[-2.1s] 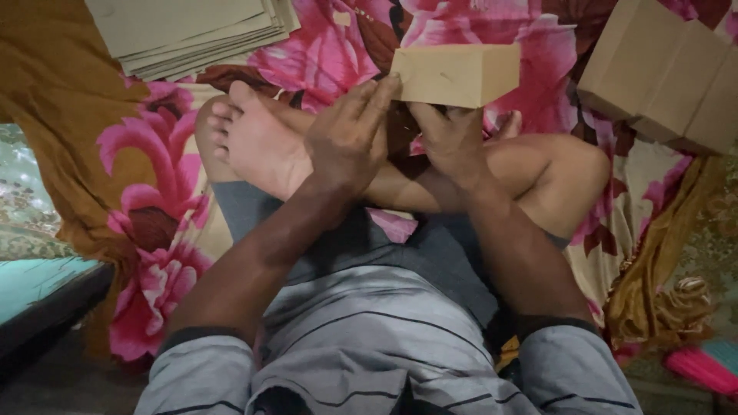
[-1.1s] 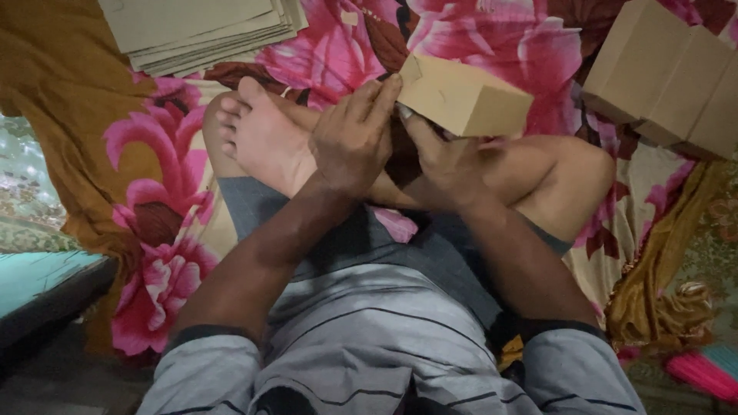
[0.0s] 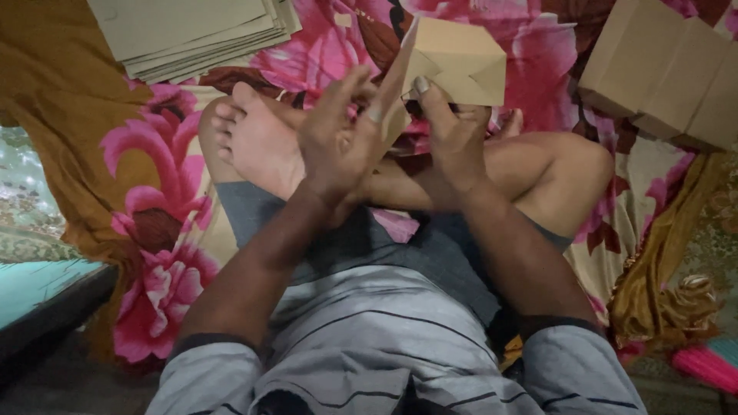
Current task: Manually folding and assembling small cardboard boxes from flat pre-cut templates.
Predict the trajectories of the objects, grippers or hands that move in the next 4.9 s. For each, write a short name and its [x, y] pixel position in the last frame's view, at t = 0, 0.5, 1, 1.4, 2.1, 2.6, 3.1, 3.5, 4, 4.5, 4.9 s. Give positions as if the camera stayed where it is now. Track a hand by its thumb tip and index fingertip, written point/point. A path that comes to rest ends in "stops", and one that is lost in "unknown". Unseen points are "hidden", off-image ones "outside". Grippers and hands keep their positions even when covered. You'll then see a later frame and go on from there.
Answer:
small tan cardboard box with hinged lid: [444, 69] [438, 70] [432, 65] [428, 66] [425, 71] [447, 67] [456, 98] [422, 74] [419, 71] [416, 46] [427, 57]
left hand: [373, 104]/[369, 67] [350, 79]/[358, 65] [356, 79]/[362, 68] [358, 80]/[365, 71] [363, 85]/[360, 51] [364, 83]/[369, 66] [338, 66]/[354, 67] [331, 73]/[339, 73] [345, 76]/[350, 74] [352, 83]/[361, 88] [368, 102]/[311, 46]
right hand: [421, 81]/[418, 76] [429, 72]/[420, 73] [409, 86]/[407, 92] [406, 92]/[406, 102] [401, 97]/[396, 99] [427, 75]/[423, 99] [415, 38]/[451, 57] [426, 29]/[438, 48] [470, 63]/[478, 63] [483, 20]/[487, 28] [496, 42]/[493, 37]

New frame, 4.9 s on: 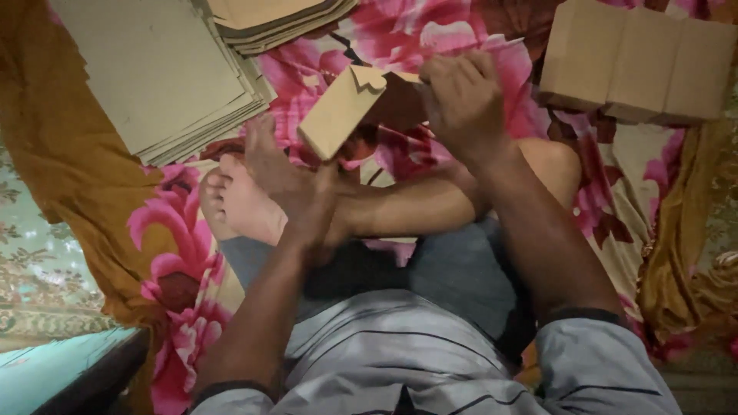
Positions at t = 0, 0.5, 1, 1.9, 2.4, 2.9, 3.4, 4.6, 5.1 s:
small tan cardboard box with hinged lid: [367, 104] [358, 123] [380, 119] [348, 97] [364, 89] [365, 79] [370, 98] [386, 108] [380, 105]
left hand: [332, 148]/[276, 113] [309, 130]/[275, 110] [413, 217]/[405, 200] [345, 91]/[357, 91] [370, 104]/[387, 93] [369, 103]/[378, 105] [374, 100]/[386, 111] [402, 138]/[413, 125] [403, 129]/[412, 121]
right hand: [418, 82]/[421, 76] [405, 117]/[415, 112] [434, 105]/[432, 99] [391, 135]/[394, 126] [393, 120]/[378, 92] [400, 93]/[396, 101] [405, 108]/[404, 115] [420, 108]/[424, 117] [419, 106]/[424, 116]

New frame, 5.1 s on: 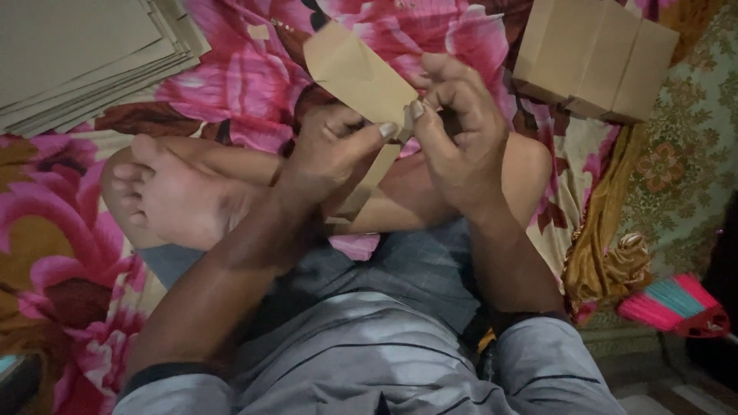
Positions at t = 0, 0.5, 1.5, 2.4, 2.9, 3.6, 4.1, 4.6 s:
left hand: [392, 123]/[402, 114] [382, 108]/[387, 139] [386, 130]/[398, 113] [383, 142]/[398, 123] [388, 119]/[405, 109] [373, 103]/[389, 119] [376, 110]/[385, 130] [383, 118]/[377, 147]
right hand: [421, 101]/[427, 115] [408, 109]/[412, 113] [426, 115]/[421, 116] [416, 122]/[415, 122] [420, 105]/[421, 110] [408, 121]/[408, 127] [410, 138]/[410, 134] [413, 120]/[416, 122]

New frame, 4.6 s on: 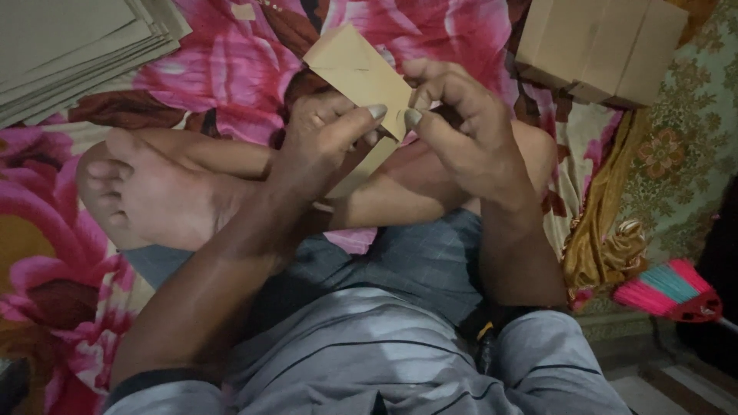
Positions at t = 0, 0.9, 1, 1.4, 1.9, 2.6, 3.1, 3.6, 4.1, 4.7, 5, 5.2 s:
left hand: [381, 110]/[374, 142] [385, 106]/[384, 135] [385, 107]/[386, 134] [384, 105]/[384, 134] [380, 105]/[373, 133] [379, 112]/[377, 131] [384, 109]/[372, 135] [371, 95]/[375, 112] [370, 90]/[373, 109] [375, 97]/[373, 127] stops
right hand: [413, 112]/[416, 115] [410, 108]/[412, 117] [410, 104]/[415, 114] [408, 104]/[410, 114] [407, 97]/[412, 111] [401, 104]/[406, 111] [399, 101]/[405, 107] [399, 90]/[394, 84] [401, 103]/[397, 105] [405, 98]/[411, 108] [405, 92]/[410, 105] [402, 96]/[405, 113]

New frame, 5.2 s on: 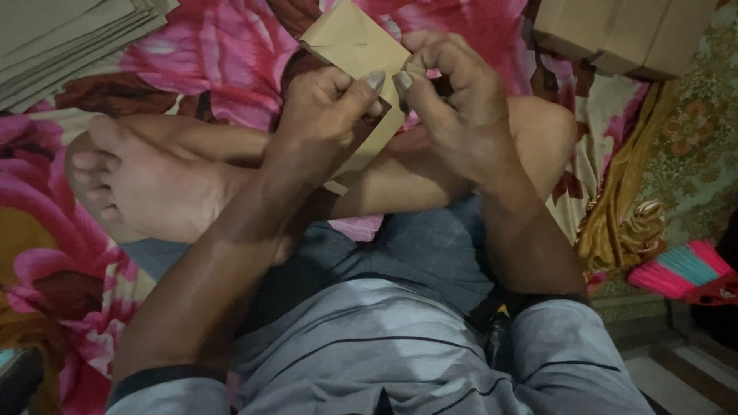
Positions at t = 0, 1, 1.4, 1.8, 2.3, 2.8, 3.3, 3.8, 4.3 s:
small tan cardboard box with hinged lid: [357, 53] [359, 48] [357, 48] [361, 47] [346, 59] [346, 53] [344, 51] [344, 54] [332, 56]
left hand: [380, 73]/[380, 106] [372, 68]/[376, 93] [368, 64]/[374, 93] [367, 62]/[373, 94] [371, 59]/[379, 51] [372, 60]/[399, 67] [362, 55]/[384, 67] [373, 63]/[384, 54] [359, 52]/[353, 38]
right hand: [408, 74]/[411, 93] [404, 67]/[401, 50] [402, 65]/[397, 53] [396, 64]/[396, 46] [399, 65]/[390, 35] [395, 69]/[393, 44] [398, 62]/[392, 42] [393, 62]/[395, 52] [396, 57]/[387, 39]

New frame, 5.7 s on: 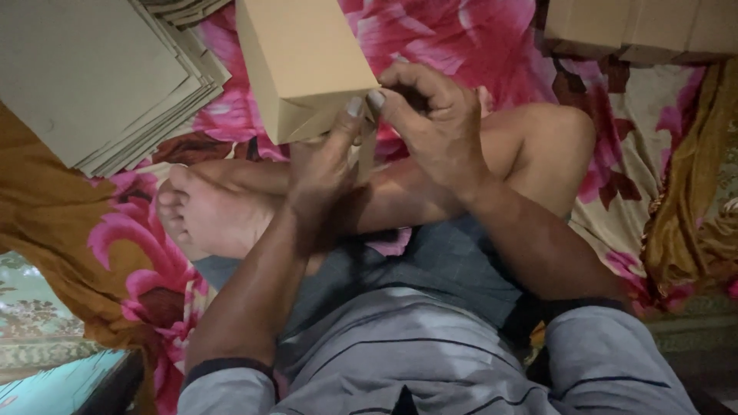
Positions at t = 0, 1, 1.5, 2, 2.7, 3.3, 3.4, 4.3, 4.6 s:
small tan cardboard box with hinged lid: [309, 63] [310, 63] [310, 70] [314, 62] [314, 64] [314, 63] [309, 66] [357, 76] [355, 78]
left hand: [358, 102]/[352, 85] [356, 91]/[345, 76] [350, 87]/[341, 73] [347, 88]/[334, 72] [361, 95]/[349, 80] [371, 100]/[365, 94] [373, 103]/[365, 91] [366, 147]/[370, 137] [301, 107]/[296, 89]
right hand: [376, 93]/[380, 90] [369, 95]/[367, 93] [367, 91]/[369, 90] [370, 102]/[372, 103] [373, 95]/[374, 98] [381, 94]/[381, 103] [389, 100]/[386, 102] [446, 21]/[466, 9] [405, 42]/[426, 36]

